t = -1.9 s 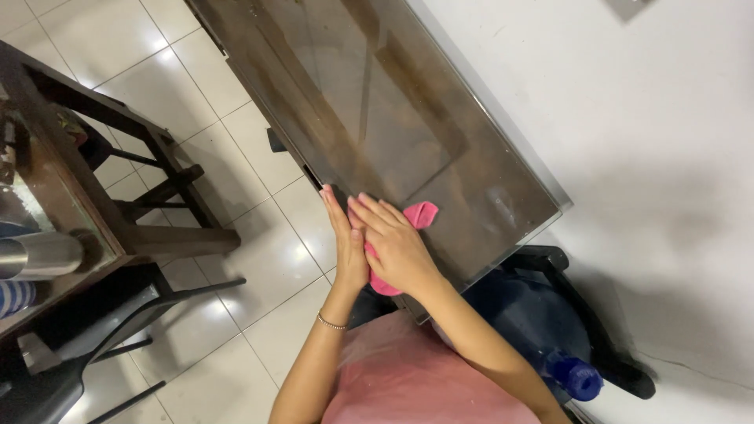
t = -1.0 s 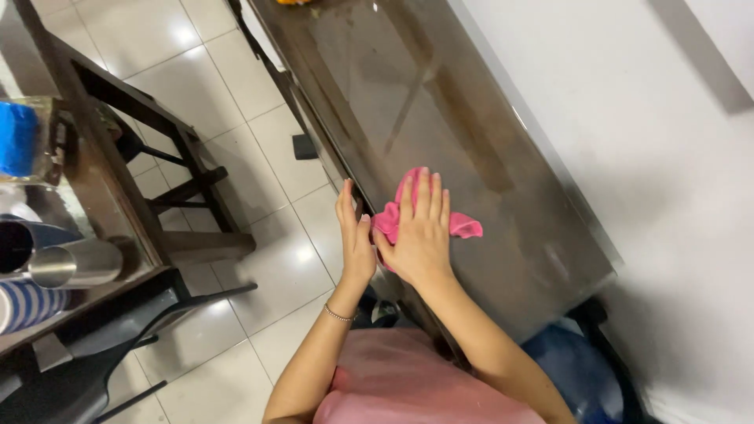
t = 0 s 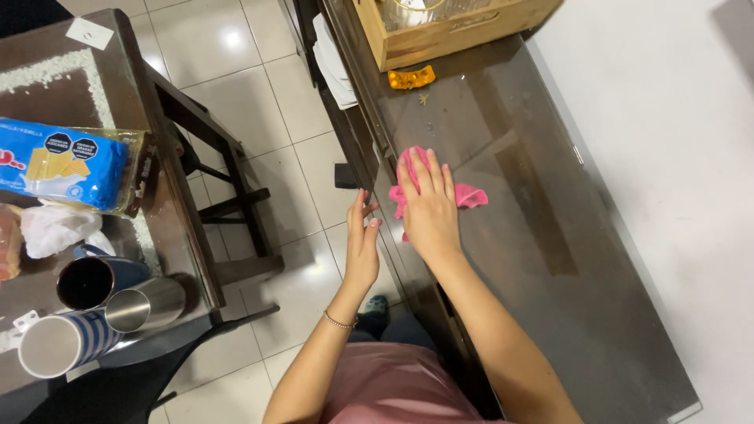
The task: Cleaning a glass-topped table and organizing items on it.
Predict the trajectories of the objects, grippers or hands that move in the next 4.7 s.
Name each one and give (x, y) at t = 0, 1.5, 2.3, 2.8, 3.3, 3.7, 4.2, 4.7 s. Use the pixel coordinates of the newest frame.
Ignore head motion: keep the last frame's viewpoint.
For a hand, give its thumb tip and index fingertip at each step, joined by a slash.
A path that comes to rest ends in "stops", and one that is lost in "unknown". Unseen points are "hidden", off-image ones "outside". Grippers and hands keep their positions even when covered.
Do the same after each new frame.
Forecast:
pink cleaning cloth: (426, 188) (431, 298) (392, 215) (399, 250) (402, 271) (397, 255) (402, 276) (402, 281)
glass tabletop pane: (536, 241) (536, 241) (517, 190) (528, 191) (531, 199) (533, 205) (540, 202) (549, 207)
left hand: (374, 220)/(362, 189) (392, 264)/(384, 267) (385, 129)/(395, 138) (396, 142)/(402, 155) (402, 163)/(408, 176) (408, 164)/(411, 179) (413, 159)/(413, 174) (416, 159)/(417, 174)
right hand: (413, 203)/(403, 159) (422, 288)/(425, 266) (427, 196)/(401, 171) (440, 242)/(420, 208) (440, 261)/(427, 233) (436, 252)/(430, 240) (437, 271)/(434, 241) (391, 244)/(432, 241)

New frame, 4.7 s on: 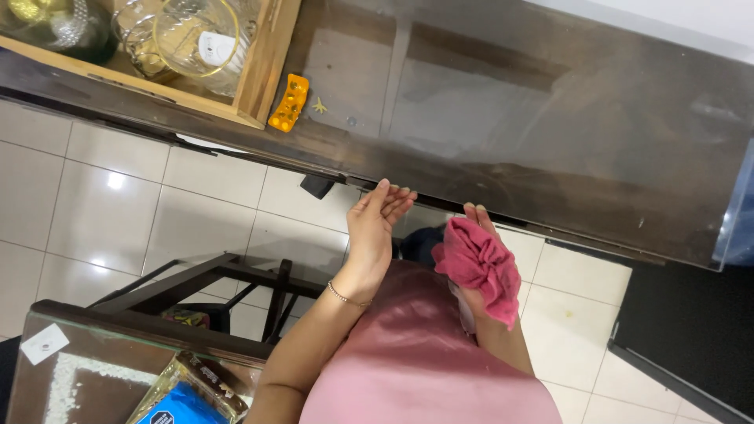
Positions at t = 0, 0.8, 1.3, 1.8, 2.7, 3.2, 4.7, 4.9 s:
pink cleaning cloth: (479, 265) (475, 249) (487, 260) (494, 263) (500, 257) (501, 267) (410, 223) (415, 220)
left hand: (382, 182)/(396, 189) (428, 196)/(442, 192) (426, 193)/(443, 193) (431, 200)/(446, 194) (402, 192)/(418, 180) (411, 196)/(424, 182) (378, 204)/(368, 194) (381, 193)/(353, 182)
right hand: (440, 251)/(461, 213) (488, 217)/(476, 203) (499, 223)/(482, 202) (457, 250)/(465, 221) (473, 234)/(472, 215) (494, 237)/(480, 192) (480, 225)/(462, 191) (482, 229)/(464, 192)

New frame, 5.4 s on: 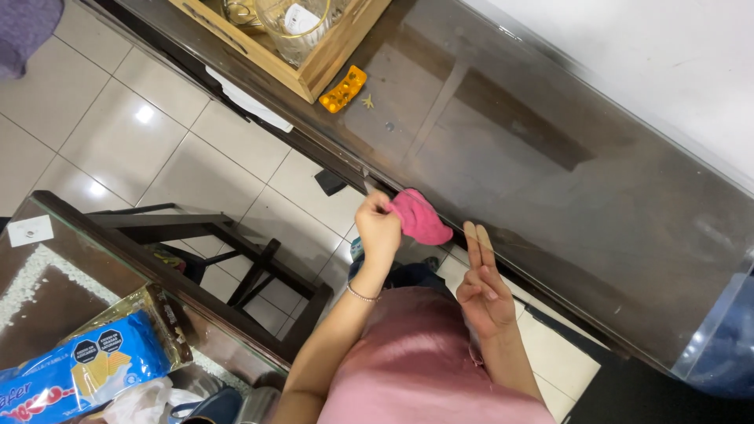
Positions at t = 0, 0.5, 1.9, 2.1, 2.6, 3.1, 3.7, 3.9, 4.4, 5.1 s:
pink cleaning cloth: (418, 219) (405, 221) (427, 227) (428, 226) (428, 224) (426, 224) (426, 225) (425, 226) (425, 223) (398, 188)
left hand: (393, 209)/(386, 207) (420, 243)/(407, 226) (425, 219)/(382, 189) (427, 217)/(366, 180) (426, 209)/(372, 177) (444, 258)/(447, 235) (439, 234)/(390, 200) (440, 234)/(391, 196) (441, 228)/(392, 191) (410, 180)/(342, 166)

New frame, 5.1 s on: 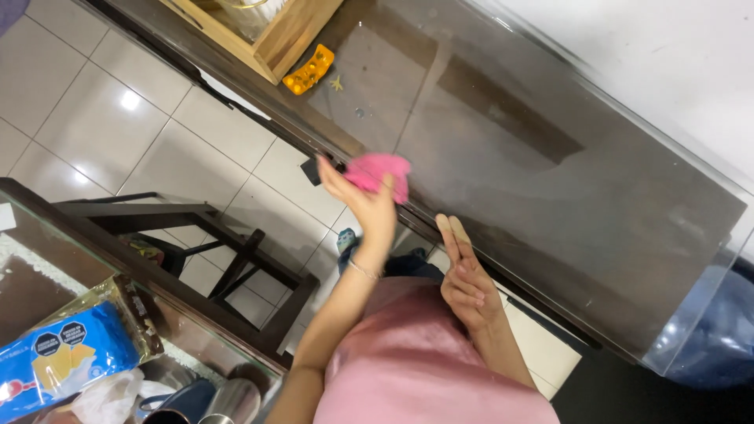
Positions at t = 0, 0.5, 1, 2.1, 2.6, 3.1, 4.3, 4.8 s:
pink cleaning cloth: (378, 178) (357, 174) (348, 157) (290, 131) (343, 233) (403, 231) (409, 230) (402, 228)
glass tabletop pane: (533, 167) (536, 163) (525, 157) (528, 150) (523, 165) (540, 167) (534, 156) (537, 156)
left hand: (391, 170)/(319, 154) (359, 176)/(300, 141) (346, 147)/(281, 136) (253, 120)/(264, 114) (322, 212)/(330, 206) (417, 199)/(417, 203) (410, 188)/(416, 200) (412, 187)/(415, 201)
right hand: (457, 269)/(450, 221) (461, 265)/(451, 219) (455, 263)/(449, 212) (461, 257)/(456, 209) (461, 262)/(460, 214) (461, 253)/(457, 216) (464, 230)/(450, 216) (460, 234)/(449, 218)

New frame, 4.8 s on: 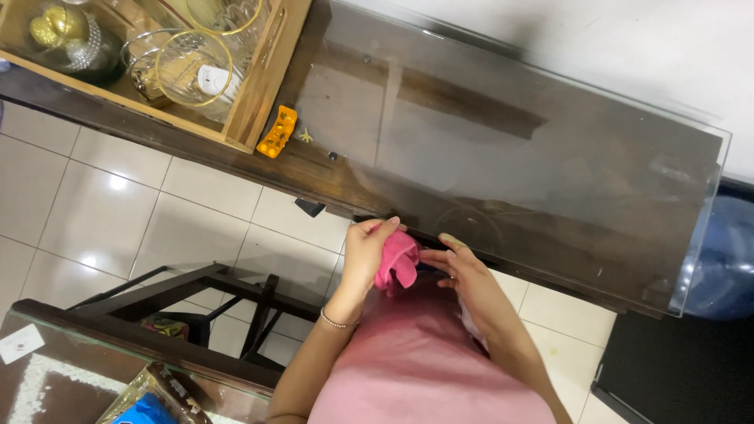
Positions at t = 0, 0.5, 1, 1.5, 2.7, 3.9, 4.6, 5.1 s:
pink cleaning cloth: (397, 259) (397, 259) (396, 257) (397, 258) (391, 289) (354, 307) (361, 300) (392, 230)
glass tabletop pane: (504, 163) (506, 158) (509, 155) (513, 154) (490, 180) stops
left hand: (395, 218)/(402, 229) (397, 217)/(403, 229) (394, 215)/(401, 227) (395, 217)/(401, 229) (398, 273)/(402, 270) (339, 321)/(343, 303) (314, 293)/(321, 281) (292, 235)/(283, 206)
right hand: (453, 252)/(439, 237) (466, 256)/(444, 236) (449, 259)/(438, 238) (457, 267)/(455, 256) (416, 269)/(412, 262) (390, 293)/(371, 286) (378, 282)/(357, 239) (386, 210)/(384, 183)

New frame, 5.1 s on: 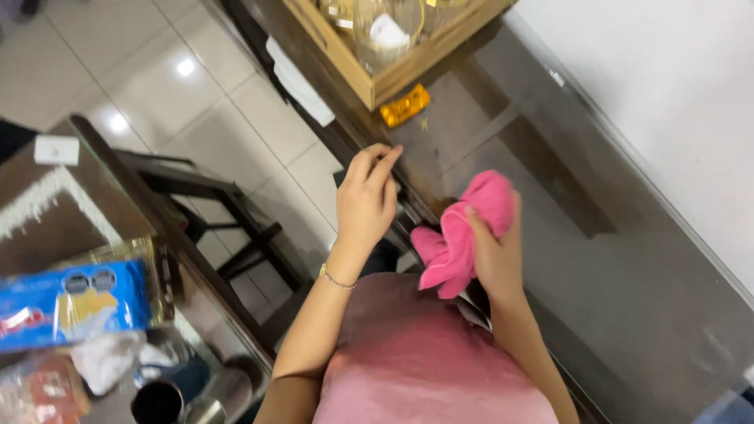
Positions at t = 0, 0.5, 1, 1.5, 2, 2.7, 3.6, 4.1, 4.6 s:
pink cleaning cloth: (464, 233) (466, 175) (437, 176) (414, 204) (376, 190) (418, 195) (376, 174) (330, 119) (314, 113)
orange pill blister pack: (404, 106) (417, 139) (359, 172) (330, 176) (345, 184) (352, 190) (310, 190) (301, 179) (305, 173)
left hand: (388, 181)/(401, 152) (392, 156)/(399, 137) (340, 182)/(341, 175) (312, 188)/(313, 182) (324, 199)/(323, 194) (327, 202)/(328, 199) (281, 206)/(280, 201) (268, 193)/(267, 189) (271, 189)/(268, 184)
right hand: (472, 212)/(484, 190) (429, 178)/(458, 141) (422, 169)/(413, 140) (447, 189)/(439, 168) (395, 211)/(382, 196) (403, 210)/(438, 184) (373, 196)/(370, 171) (326, 136)/(319, 107) (320, 139)/(312, 113)

